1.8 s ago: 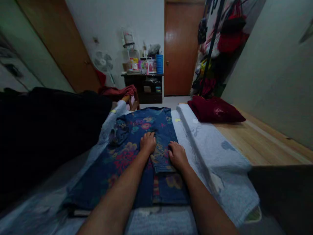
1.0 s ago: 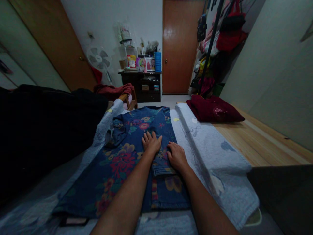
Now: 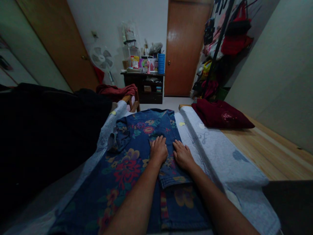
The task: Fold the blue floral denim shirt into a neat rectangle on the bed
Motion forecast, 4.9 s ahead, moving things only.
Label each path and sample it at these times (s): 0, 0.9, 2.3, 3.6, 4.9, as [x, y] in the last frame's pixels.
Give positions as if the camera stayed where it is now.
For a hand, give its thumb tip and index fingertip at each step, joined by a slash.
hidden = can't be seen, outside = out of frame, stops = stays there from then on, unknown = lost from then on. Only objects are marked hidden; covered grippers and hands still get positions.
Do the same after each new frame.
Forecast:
left hand: [165, 145]/[166, 138] [165, 145]/[166, 138] [165, 145]/[165, 138] [164, 145]/[164, 137] [162, 144]/[155, 137]
right hand: [174, 151]/[172, 143] [170, 137]/[171, 131] [175, 150]/[173, 141] [169, 131]/[171, 126] [162, 129]/[164, 125]

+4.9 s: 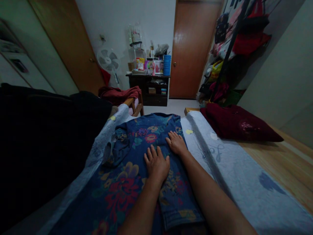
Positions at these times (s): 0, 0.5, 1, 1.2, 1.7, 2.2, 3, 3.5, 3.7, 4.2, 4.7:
blue floral denim shirt: [142, 172] [144, 171] [144, 169] [145, 169] [144, 169] [143, 168] [144, 165] stops
left hand: [166, 156]/[158, 147] [166, 156]/[168, 143] [169, 140]/[165, 135] [169, 141]/[166, 135] [167, 139]/[165, 134] [165, 139]/[165, 134] [165, 139]/[165, 134] [166, 139]/[165, 134] [166, 139]/[165, 134] [169, 141]/[166, 134] [169, 141]/[173, 136]
right hand: [166, 138]/[168, 133] [171, 139]/[172, 132] [171, 139]/[172, 132] [172, 138]/[175, 132] [178, 136]/[177, 132] [165, 130]/[166, 125] [167, 122]/[173, 117] [169, 120]/[175, 117] [169, 120]/[177, 116] [171, 124]/[174, 121] [173, 124]/[176, 121]

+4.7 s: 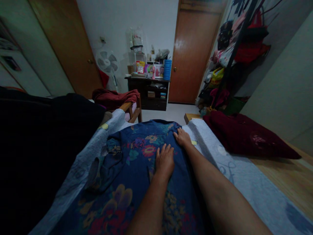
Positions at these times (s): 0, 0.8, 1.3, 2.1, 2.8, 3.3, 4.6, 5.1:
blue floral denim shirt: [140, 185] [143, 186] [141, 187] [144, 191] [144, 198] [133, 219] outside outside
left hand: [171, 155]/[175, 149] [174, 157]/[175, 148] [172, 155]/[174, 148] [172, 156]/[174, 149] [180, 177]/[184, 169] outside/[195, 234] outside outside
right hand: [174, 133]/[177, 129] [181, 149]/[185, 142] [174, 154]/[177, 146] [182, 177]/[187, 163] [191, 204]/[194, 182] [193, 211]/[195, 185] outside outside

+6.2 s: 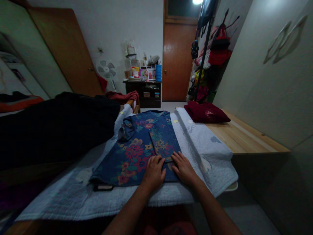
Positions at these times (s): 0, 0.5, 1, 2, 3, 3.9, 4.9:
right hand: [173, 167]/[171, 156] [169, 162]/[169, 156] [169, 164]/[168, 156] [171, 177]/[171, 159] [175, 163]/[171, 154] [171, 165]/[174, 154] [167, 157]/[168, 148]

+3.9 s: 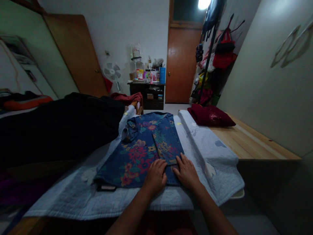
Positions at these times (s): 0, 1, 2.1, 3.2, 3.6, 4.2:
left hand: [163, 174]/[168, 165] [163, 174]/[168, 163] [163, 174]/[167, 161] [138, 147]/[138, 141] [135, 143]/[132, 138] [152, 152]/[156, 150]
right hand: [174, 169]/[177, 157] [170, 160]/[171, 151] [176, 159]/[177, 159] [165, 148]/[166, 143] stops

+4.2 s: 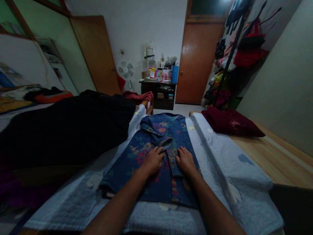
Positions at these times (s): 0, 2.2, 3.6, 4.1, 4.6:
blue floral denim shirt: [157, 155] [163, 156] [168, 155] stops
left hand: [162, 159]/[166, 157] [150, 166]/[150, 156] [161, 171]/[164, 163] [149, 172]/[151, 161] [159, 174]/[165, 167]
right hand: [177, 156]/[178, 149] [175, 140]/[176, 137] unknown

